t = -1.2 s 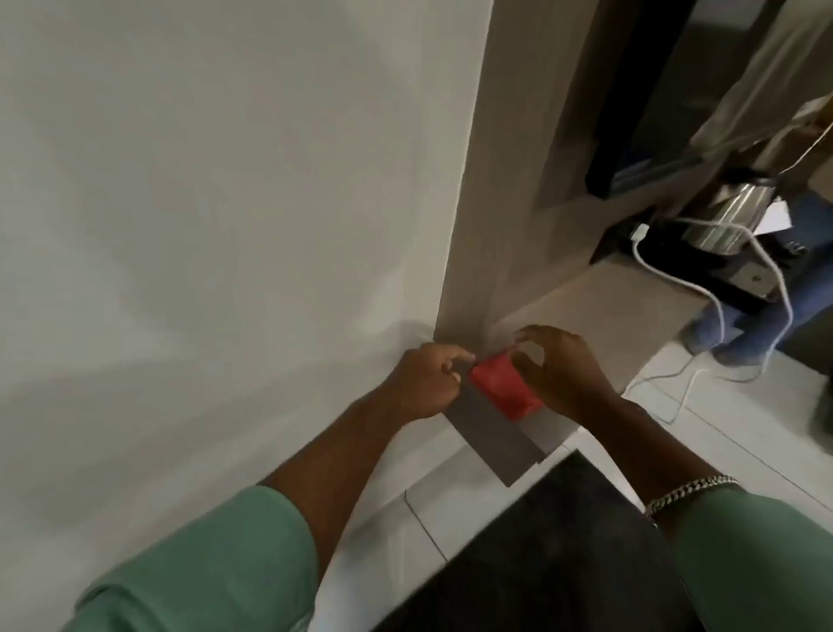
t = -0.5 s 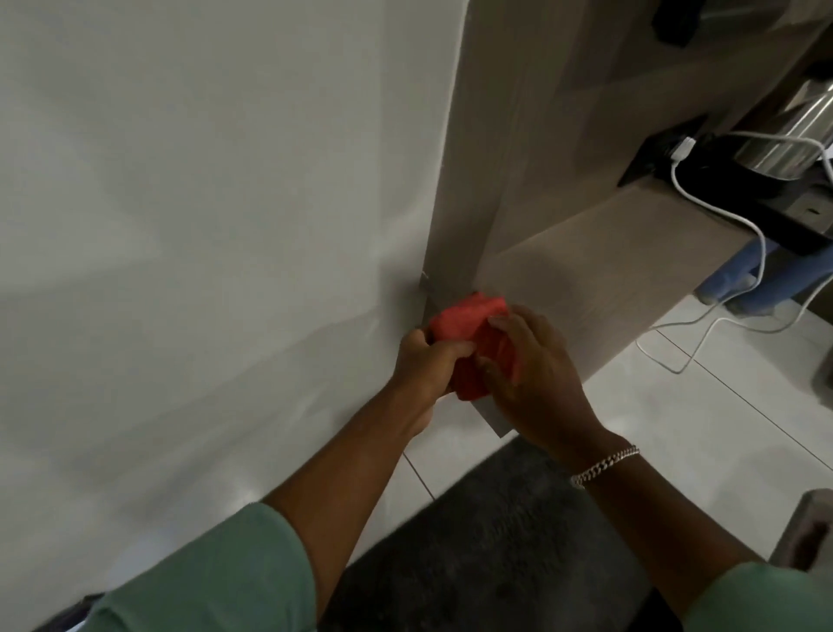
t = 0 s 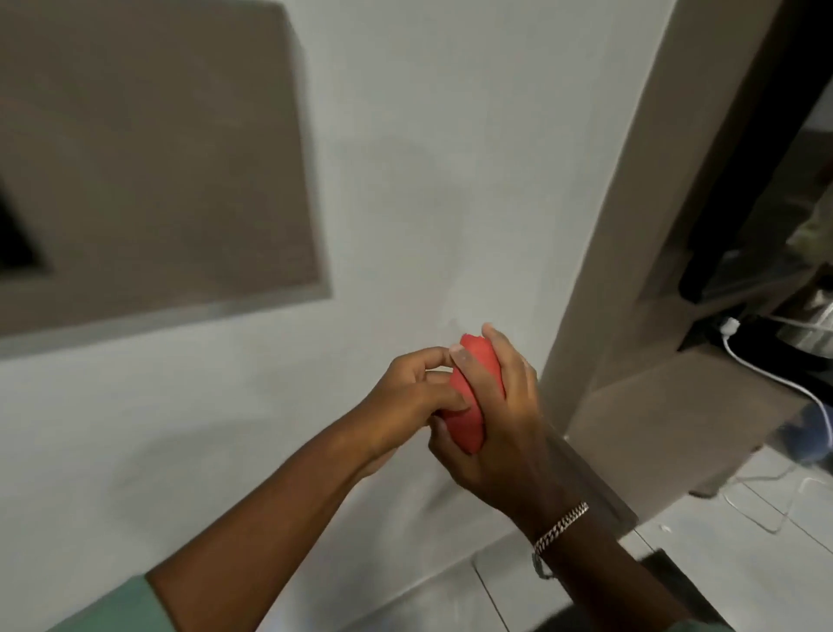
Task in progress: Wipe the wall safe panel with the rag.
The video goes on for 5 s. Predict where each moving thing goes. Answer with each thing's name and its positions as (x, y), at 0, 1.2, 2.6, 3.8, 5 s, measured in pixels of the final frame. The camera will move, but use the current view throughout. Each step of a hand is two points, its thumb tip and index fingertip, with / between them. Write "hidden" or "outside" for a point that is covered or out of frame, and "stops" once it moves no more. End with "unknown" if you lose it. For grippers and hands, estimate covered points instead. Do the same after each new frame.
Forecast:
folded red rag: (474, 391) outside outside outside outside
left hand: (466, 399)/(481, 368) outside outside outside outside
right hand: (430, 417)/(453, 347) outside outside outside outside

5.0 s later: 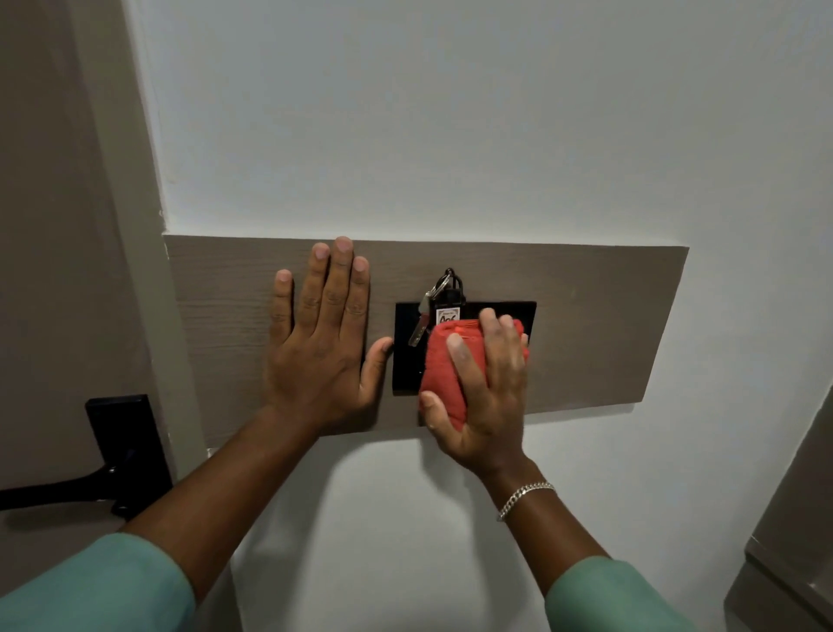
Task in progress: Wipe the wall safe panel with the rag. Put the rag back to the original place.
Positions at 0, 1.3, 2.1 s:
folded red rag: (470, 369) (637, 465) outside
left hand: (382, 326)/(351, 252) (656, 462)/(630, 441) outside
right hand: (426, 382)/(454, 329) (670, 479)/(679, 428) outside

